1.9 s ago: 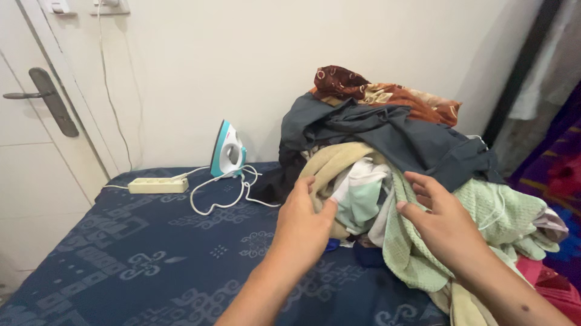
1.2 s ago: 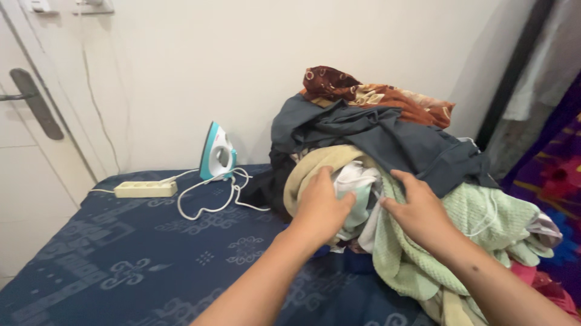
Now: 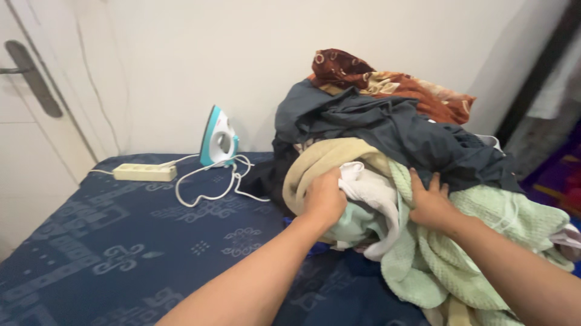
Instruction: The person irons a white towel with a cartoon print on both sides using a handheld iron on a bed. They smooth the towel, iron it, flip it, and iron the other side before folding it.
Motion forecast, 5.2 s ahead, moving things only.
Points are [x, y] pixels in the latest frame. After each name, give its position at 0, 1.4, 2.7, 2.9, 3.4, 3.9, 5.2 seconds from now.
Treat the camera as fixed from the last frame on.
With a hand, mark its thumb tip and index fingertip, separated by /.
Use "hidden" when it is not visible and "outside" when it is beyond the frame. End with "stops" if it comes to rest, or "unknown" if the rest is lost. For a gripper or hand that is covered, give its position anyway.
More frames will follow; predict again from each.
white towel with cartoon print: [363, 206] outside outside [24, 287] [80, 265] [96, 176] [56, 292]
left hand: [338, 189]/[342, 178] [38, 225]/[25, 211] outside outside outside outside outside
right hand: [413, 212]/[414, 168] [23, 244]/[43, 223] [190, 243]/[195, 240] [214, 212]/[221, 210] [207, 177]/[212, 182] [206, 107]/[205, 102] [265, 321]/[263, 318]

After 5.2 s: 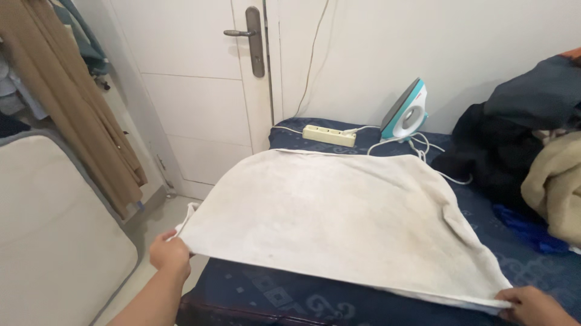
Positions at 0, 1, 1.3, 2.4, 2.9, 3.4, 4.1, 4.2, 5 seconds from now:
white towel with cartoon print: [340, 217] [358, 219] [358, 219] [366, 234] [369, 228] [369, 228] [363, 232] [363, 232] [306, 208]
left hand: [178, 241]/[176, 230] [334, 231]/[327, 219] [410, 240]/[404, 222] [468, 293]/[459, 303] [455, 316]/[450, 308] [382, 313]/[384, 307] outside/[294, 316] outside/[257, 319] [169, 269]/[164, 261]
right hand: [503, 311]/[493, 307] [496, 226]/[491, 237] [468, 198]/[464, 209] [463, 200]/[462, 184] [488, 248]/[498, 243] [519, 314]/[517, 302] [487, 301]/[498, 295] [454, 289]/[461, 279] [301, 232]/[305, 228]

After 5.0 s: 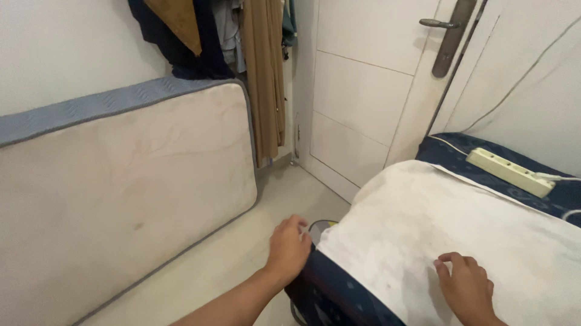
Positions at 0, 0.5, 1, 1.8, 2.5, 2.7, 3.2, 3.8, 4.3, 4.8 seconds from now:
white towel with cartoon print: [463, 245] [457, 222] [499, 246] [529, 315] [524, 309] [517, 301] [501, 289] [476, 286] [450, 269] [435, 259]
left hand: [306, 235]/[304, 225] [373, 170]/[372, 163] [421, 153]/[418, 145] [435, 170]/[440, 170] [436, 163]/[431, 167] [412, 169]/[409, 171] [422, 145]/[422, 149] [389, 155]/[395, 151] [400, 136]/[402, 142] [392, 142]/[390, 145]
right hand: [439, 265]/[443, 262] [450, 218]/[457, 214] [471, 224]/[480, 219] [457, 226]/[474, 229] [454, 239]/[471, 243] [451, 238]/[470, 239] [425, 240]/[442, 243] [399, 264]/[419, 274] [357, 272]/[373, 298] [335, 239]/[341, 250]

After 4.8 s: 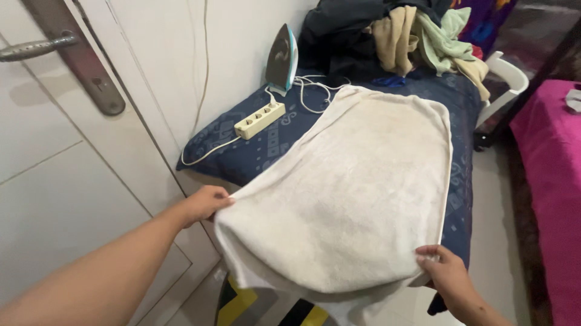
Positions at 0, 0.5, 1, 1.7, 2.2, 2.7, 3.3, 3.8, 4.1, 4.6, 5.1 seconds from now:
white towel with cartoon print: [354, 190] [361, 172] [361, 172] [361, 172] [361, 172] [361, 172] [385, 150] [427, 131] [446, 120] [446, 120] [389, 134]
left hand: [234, 201]/[231, 206] [231, 212]/[221, 203] [336, 195]/[327, 180] [437, 211]/[426, 202] [449, 189]/[439, 182] [444, 169]/[436, 165] [446, 164]/[445, 159] [449, 161]/[449, 155] [443, 160]/[434, 156] [405, 148]/[395, 144] [393, 135]/[363, 121]
right hand: [419, 260]/[418, 255] [447, 298]/[445, 289] [451, 245]/[446, 232] [481, 205]/[468, 194] [472, 154]/[462, 152] [436, 126]/[431, 130] [421, 109]/[417, 108] [436, 118]/[427, 113] [427, 114]/[422, 111] [389, 89]/[385, 90] [348, 87]/[347, 89]

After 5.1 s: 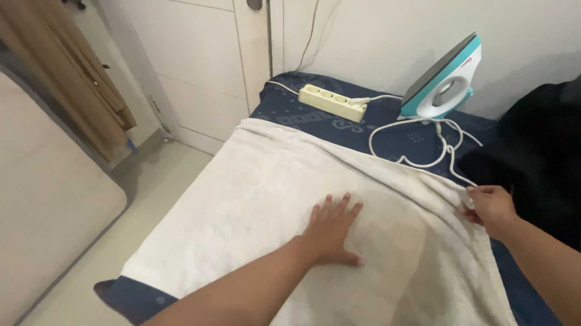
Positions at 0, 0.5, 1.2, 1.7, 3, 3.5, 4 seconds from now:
teal and white iron: [445, 81] [445, 81] [445, 81] [439, 91] [345, 276] [341, 281] [352, 277]
left hand: [360, 265]/[358, 202] [359, 278]/[357, 212] [341, 238]/[325, 210] [343, 237]/[328, 209] [215, 285]/[187, 264] [193, 293]/[160, 277] [208, 281]/[196, 272]
right hand: [470, 190]/[472, 194] [470, 199]/[465, 199] [407, 127]/[409, 130] [414, 131]/[417, 128] [334, 256]/[330, 236] [343, 277]/[307, 218] [352, 274]/[310, 219]

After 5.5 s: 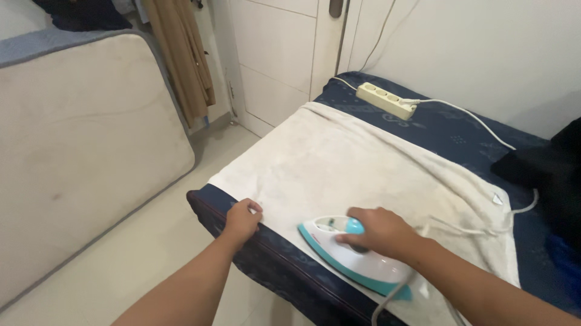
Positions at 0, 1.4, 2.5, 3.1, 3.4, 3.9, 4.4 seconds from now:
teal and white iron: [356, 255] [372, 260] [372, 260] [380, 266] [383, 270] outside [418, 316]
left hand: [259, 216]/[259, 212] outside outside [350, 196]/[347, 185] [315, 216]/[310, 199] [313, 237]/[304, 207] [311, 238]/[306, 210]
right hand: [338, 242]/[353, 230] outside outside [388, 245]/[394, 235] [373, 254]/[388, 250] [493, 311]/[509, 303] [406, 287]/[422, 301]

